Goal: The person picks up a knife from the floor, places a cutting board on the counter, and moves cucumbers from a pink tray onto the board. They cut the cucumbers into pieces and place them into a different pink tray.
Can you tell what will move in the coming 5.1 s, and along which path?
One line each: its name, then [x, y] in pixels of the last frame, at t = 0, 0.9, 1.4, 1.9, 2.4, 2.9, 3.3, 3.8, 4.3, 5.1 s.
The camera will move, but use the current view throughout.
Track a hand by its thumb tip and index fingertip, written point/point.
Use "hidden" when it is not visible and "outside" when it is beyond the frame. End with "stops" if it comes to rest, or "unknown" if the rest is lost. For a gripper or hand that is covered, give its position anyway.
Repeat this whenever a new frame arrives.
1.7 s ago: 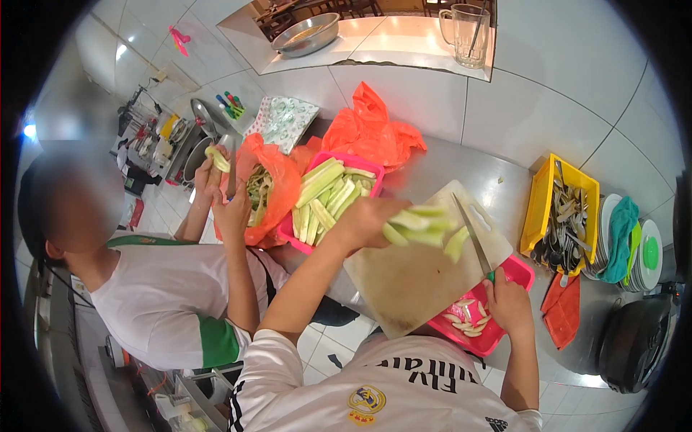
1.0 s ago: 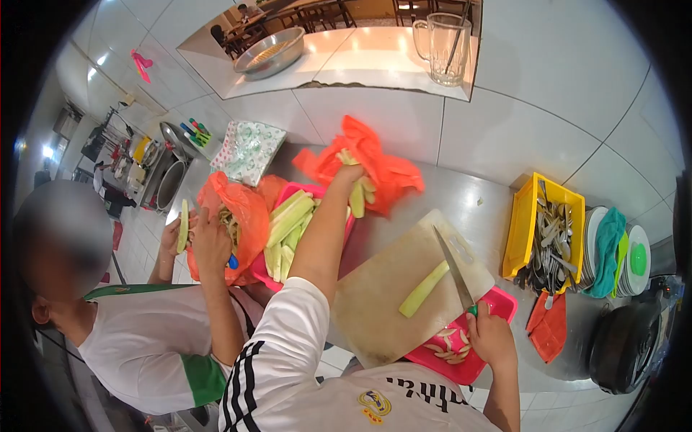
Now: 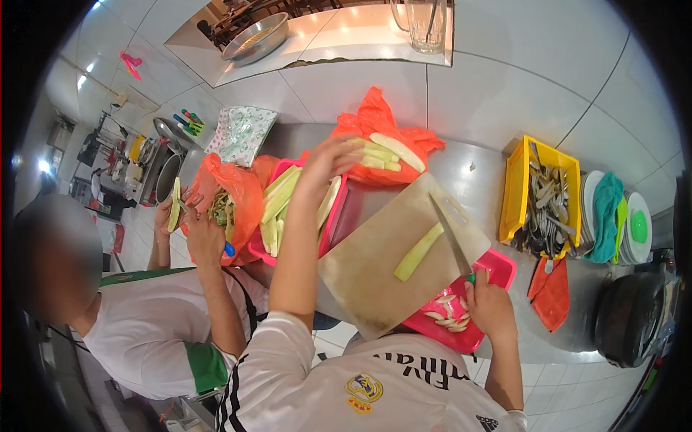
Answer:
green-handled knife: [454, 243] [481, 277] [496, 312] [449, 263] [437, 259] [437, 253] [430, 248] [428, 259] [427, 269] [421, 279]
peeled cucumber strip: [418, 252] [418, 252] [418, 252] [421, 270] [420, 273] [420, 275] [422, 275] [425, 274] [429, 269] [427, 268]
peeled cucumber strip: hidden [328, 145] [383, 156] stops
left hand: [348, 146]/[348, 144] [343, 162]/[333, 163] [400, 238]/[387, 210] [413, 300]/[415, 280] [408, 303]/[415, 282] [407, 302]/[414, 284] [408, 300]/[414, 285] [408, 298]/[413, 286] [409, 295]/[415, 284] [407, 293]/[410, 290]
right hand: [469, 284]/[479, 279] [481, 321]/[489, 319] [485, 349]/[489, 351] [452, 303]/[464, 307] [444, 303]/[460, 304] [439, 289]/[454, 292] [433, 290]/[448, 292] [432, 302]/[446, 305] [425, 306]/[440, 308] [418, 316]/[433, 319]

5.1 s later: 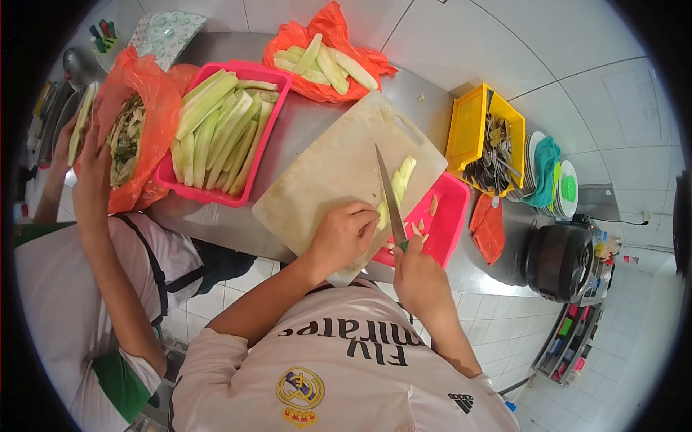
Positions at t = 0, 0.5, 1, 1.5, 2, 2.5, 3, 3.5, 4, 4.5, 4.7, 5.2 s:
green-handled knife: [391, 201] [385, 203] [483, 215] [513, 248] [514, 246] [513, 250] [495, 218] [468, 185] [474, 185] [494, 207] [481, 228] [464, 233]
peeled cucumber strip: [396, 189] [398, 185] [406, 176] [405, 187] [414, 208] [421, 224] [419, 215] [407, 222] [409, 236] stops
peeled cucumber strip: [308, 54] [308, 54] [308, 54] [308, 54] [308, 54] [308, 54] [308, 54] [308, 54] [308, 54] [314, 46] [298, 53] [344, 124]
left hand: [373, 218]/[377, 214] [371, 218]/[372, 215] [410, 193]/[407, 168] [434, 195]/[446, 180] [429, 232]/[435, 225] [445, 235]/[438, 229] [461, 230]/[458, 228] [451, 236]/[448, 235] [451, 229]/[449, 199] [386, 81]/[377, 80] [316, 62]/[305, 52] [357, 126]/[358, 130]
right hand: [392, 244]/[406, 247] [385, 253]/[399, 256] [457, 256]/[446, 259] [497, 278]/[483, 279] [497, 274]/[489, 277] [499, 281]/[490, 282] [484, 256]/[483, 252] [457, 241]/[462, 230] [459, 236]/[462, 222] [487, 245]/[485, 245] [477, 263]/[476, 266] [454, 275]/[454, 276]

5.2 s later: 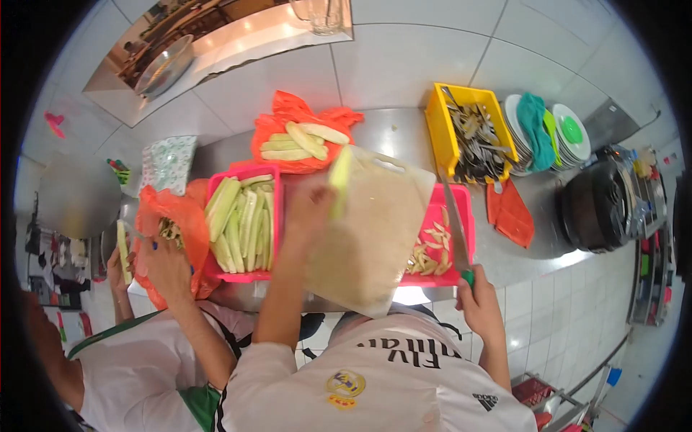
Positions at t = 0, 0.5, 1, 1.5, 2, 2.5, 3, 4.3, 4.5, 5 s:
green-handled knife: [457, 235] [402, 202] [398, 203] [403, 212] [389, 191] [386, 203] [388, 222] [381, 225] [382, 231] [384, 239]
peeled cucumber strip: [339, 180] [391, 227] [391, 228] [394, 232] [393, 234] [393, 239] [397, 233] stops
left hand: [331, 188]/[335, 190] [379, 259]/[381, 242] [379, 262]/[379, 248] [383, 266]/[381, 257] [382, 267]/[381, 258] [382, 266]/[382, 255] [382, 264]/[383, 253] [377, 262]/[380, 257] stops
right hand: [460, 278]/[463, 278] [420, 234]/[433, 230] [416, 240]/[431, 238] [420, 249]/[434, 246] [410, 233]/[424, 230] [407, 249]/[421, 245] [404, 263]/[418, 260] [394, 269]/[407, 266] [397, 269]/[411, 267] [396, 278]/[409, 277]

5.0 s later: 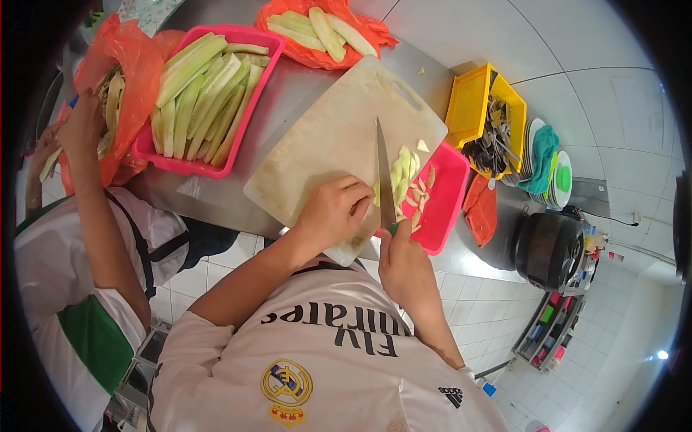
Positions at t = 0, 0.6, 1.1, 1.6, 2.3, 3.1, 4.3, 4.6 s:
green-handled knife: [385, 179] [488, 202] [495, 224] [435, 202] [407, 145] [407, 142] [398, 167] [383, 162]
peeled cucumber strip: [327, 33] [327, 33] [327, 33] [322, 38] [375, 181] [381, 181] stops
peeled cucumber strip: [400, 175] [416, 167] [428, 202] [428, 202] hidden hidden hidden hidden
left hand: [367, 198]/[369, 194] [420, 182]/[412, 145] [422, 80]/[414, 70] [332, 28]/[323, 34] [367, 219]/[376, 191] [371, 212]/[372, 194] stops
right hand: [383, 230]/[396, 233] [469, 238]/[458, 241] [477, 259]/[467, 261] [432, 256]/[431, 254] [415, 203]/[425, 203] [415, 196]/[428, 197] [396, 207]/[409, 209] [386, 213]/[400, 214]

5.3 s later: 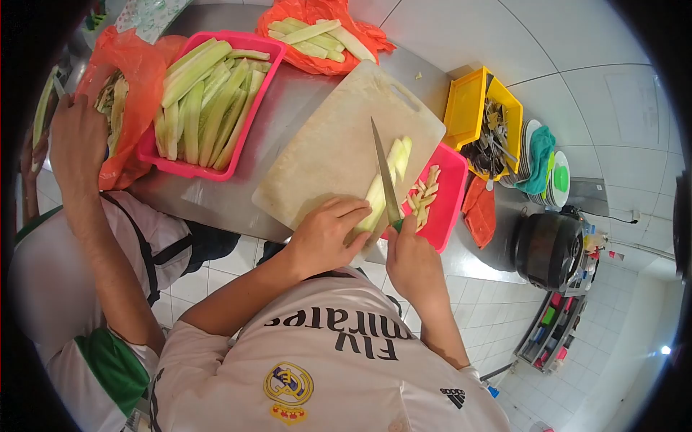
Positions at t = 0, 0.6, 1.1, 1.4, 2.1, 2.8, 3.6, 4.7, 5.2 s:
green-handled knife: [386, 177] [387, 184] [377, 166] [387, 169] [379, 162] [372, 176] [474, 227] [432, 177] [414, 148]
peeled cucumber strip: [385, 184] [387, 177] [392, 171] [395, 171] [396, 168] [396, 165] [447, 184] [440, 192] hidden
peeled cucumber strip: [311, 31] [311, 31] [311, 31] [311, 31] [311, 31] [311, 31] [311, 31] [372, 195] [392, 182]
left hand: [364, 232]/[370, 210] [360, 228]/[368, 206] [365, 226]/[368, 209] [367, 224]/[371, 208] [364, 215]/[366, 208] [362, 211]/[366, 206] [454, 215]/[464, 180] [366, 182]/[358, 166] [376, 211]/[380, 194]
right hand: [392, 233]/[405, 234] [391, 233]/[403, 235] [379, 216]/[392, 219] [396, 218]/[408, 220] [383, 218]/[395, 219] [373, 234]/[387, 236] [461, 258]/[450, 262] [436, 230]/[438, 227] [428, 197]/[438, 195]

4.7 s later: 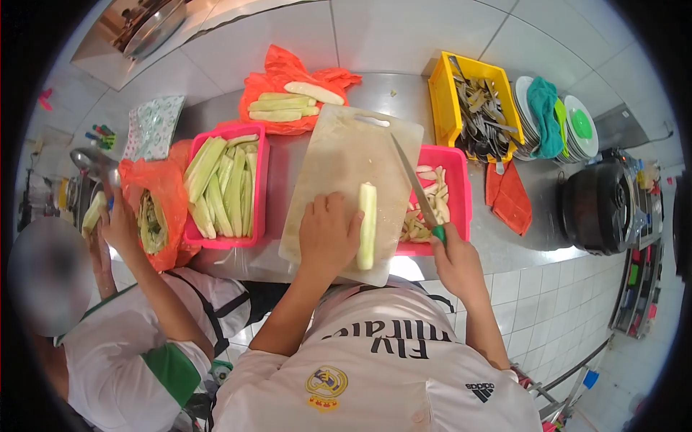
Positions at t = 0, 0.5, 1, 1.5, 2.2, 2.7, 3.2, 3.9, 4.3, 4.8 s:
green-handled knife: [417, 189] [384, 172] [391, 179] [385, 173] [373, 173] [369, 187] [414, 207] [379, 170] [380, 188] [380, 204]
peeled cucumber strip: [367, 225] [380, 208] [376, 202] [375, 206] [378, 200] [375, 199] [379, 208] [380, 205] [380, 203] [381, 199]
left hand: [354, 217]/[345, 205] [372, 238]/[371, 222] [370, 238]/[369, 223] [370, 238]/[369, 225] [369, 237]/[368, 226] [367, 238]/[365, 224] [373, 232]/[373, 216] [373, 228]/[375, 219] [371, 225]/[372, 219] [367, 225]/[371, 216]
right hand: [436, 239]/[441, 234] [411, 211]/[424, 205] [412, 217]/[426, 214] [403, 212]/[417, 209] [389, 221]/[405, 219] [381, 235]/[396, 234] [412, 251]/[421, 251] [396, 221]/[410, 222] [390, 231]/[405, 230] [387, 244]/[403, 244]

